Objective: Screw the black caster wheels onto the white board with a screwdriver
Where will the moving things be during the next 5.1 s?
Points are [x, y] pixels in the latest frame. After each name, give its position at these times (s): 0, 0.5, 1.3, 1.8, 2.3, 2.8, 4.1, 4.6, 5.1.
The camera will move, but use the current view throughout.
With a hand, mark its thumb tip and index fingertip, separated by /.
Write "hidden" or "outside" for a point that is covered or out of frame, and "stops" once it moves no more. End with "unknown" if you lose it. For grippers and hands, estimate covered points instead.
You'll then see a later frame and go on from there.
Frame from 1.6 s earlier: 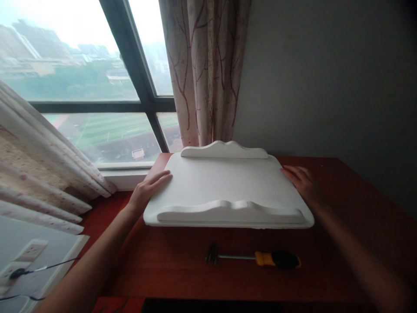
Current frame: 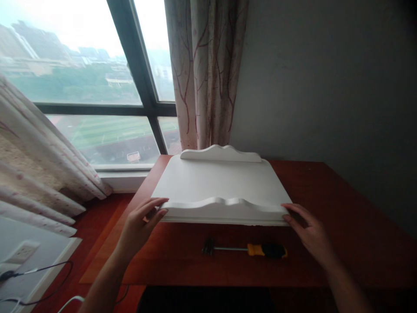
white scalloped rail: [225, 209] [226, 208] [225, 207] [225, 207] [227, 205] [227, 203] [223, 194] stops
left hand: [165, 210]/[167, 202] [167, 209]/[168, 202] [168, 209]/[169, 201] [169, 209]/[170, 201] [168, 205]/[169, 196] [167, 205]/[168, 196] [177, 163]/[176, 159] [189, 155]/[187, 154] [188, 154]/[187, 151]
right hand: [285, 216]/[282, 208] [284, 214]/[281, 206] [283, 212]/[280, 204] [283, 212]/[281, 205] [285, 210]/[283, 203] [287, 210]/[285, 202] [270, 168]/[269, 167] [257, 157]/[257, 155] [257, 156]/[258, 154]

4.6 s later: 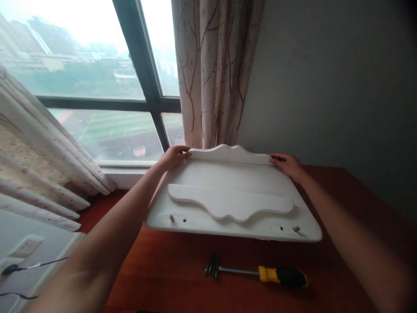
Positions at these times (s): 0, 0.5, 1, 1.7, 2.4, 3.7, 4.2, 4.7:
white rectangular board: [231, 190] [231, 190] [231, 190] [231, 190] [231, 194] [195, 172] stops
white scalloped rail: [231, 202] [231, 202] [231, 202] [231, 202] [228, 200] [192, 178] stops
white scalloped rail: [229, 155] [229, 155] [230, 156] [230, 170] [231, 170] [199, 156] stops
left hand: [193, 155]/[191, 153] [193, 154]/[192, 151] [189, 156]/[187, 151] [165, 171]/[170, 166] [154, 202]/[154, 190] [129, 217]/[127, 207] [211, 279]/[221, 265] [212, 277]/[222, 266]
right hand: [269, 159]/[269, 157] [269, 159]/[269, 156] [276, 160]/[275, 156] [298, 186]/[294, 180] [307, 217]/[302, 206] [270, 220]/[265, 212] [274, 277]/[267, 265] [275, 279]/[268, 275]

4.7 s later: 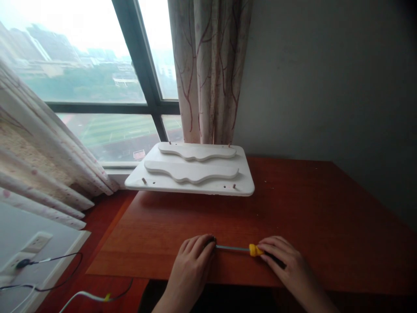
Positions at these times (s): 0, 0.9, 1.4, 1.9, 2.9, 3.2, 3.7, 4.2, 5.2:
yellow and black screwdriver: [253, 250] [204, 220] [192, 208] stops
bunch of dark screws: [212, 243] [173, 214] [161, 205] [162, 206] [159, 207] stops
left hand: [209, 252]/[218, 244] [170, 220]/[175, 214] [162, 210]/[165, 205] [162, 213]/[165, 204] [230, 249]/[231, 259] stops
right hand: [263, 252]/[257, 250] [210, 223]/[205, 222] [197, 210]/[194, 211] [203, 217]/[198, 205] [234, 239]/[239, 255] stops

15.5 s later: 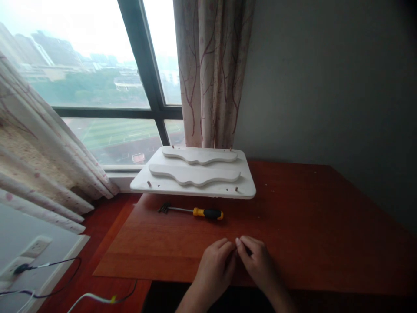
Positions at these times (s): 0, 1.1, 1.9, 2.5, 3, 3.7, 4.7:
white rectangular board: [197, 170] [197, 170] [197, 170] [197, 170] [197, 170] [197, 170] [212, 176]
white scalloped rail: [195, 175] [195, 175] [195, 175] [195, 175] [195, 175] [195, 175] [210, 183]
white scalloped rail: [199, 156] [199, 156] [199, 156] [199, 156] [199, 156] [199, 156] [212, 162]
yellow and black screwdriver: [195, 211] [197, 213] [243, 250] stops
bunch of dark screws: [164, 209] [166, 211] [203, 245] [203, 247] [203, 248] [200, 250] [200, 250]
left hand: [232, 254]/[237, 261] [167, 213]/[171, 210] [202, 254]/[208, 250] [202, 256]/[208, 252] [202, 256]/[208, 251] [149, 190]/[148, 182] [166, 195]/[167, 193]
right hand: [237, 240]/[244, 257] [210, 218]/[201, 213] [261, 254]/[247, 251] [259, 254]/[247, 249] [258, 256]/[246, 248] [239, 191]/[236, 186] [258, 196]/[256, 198]

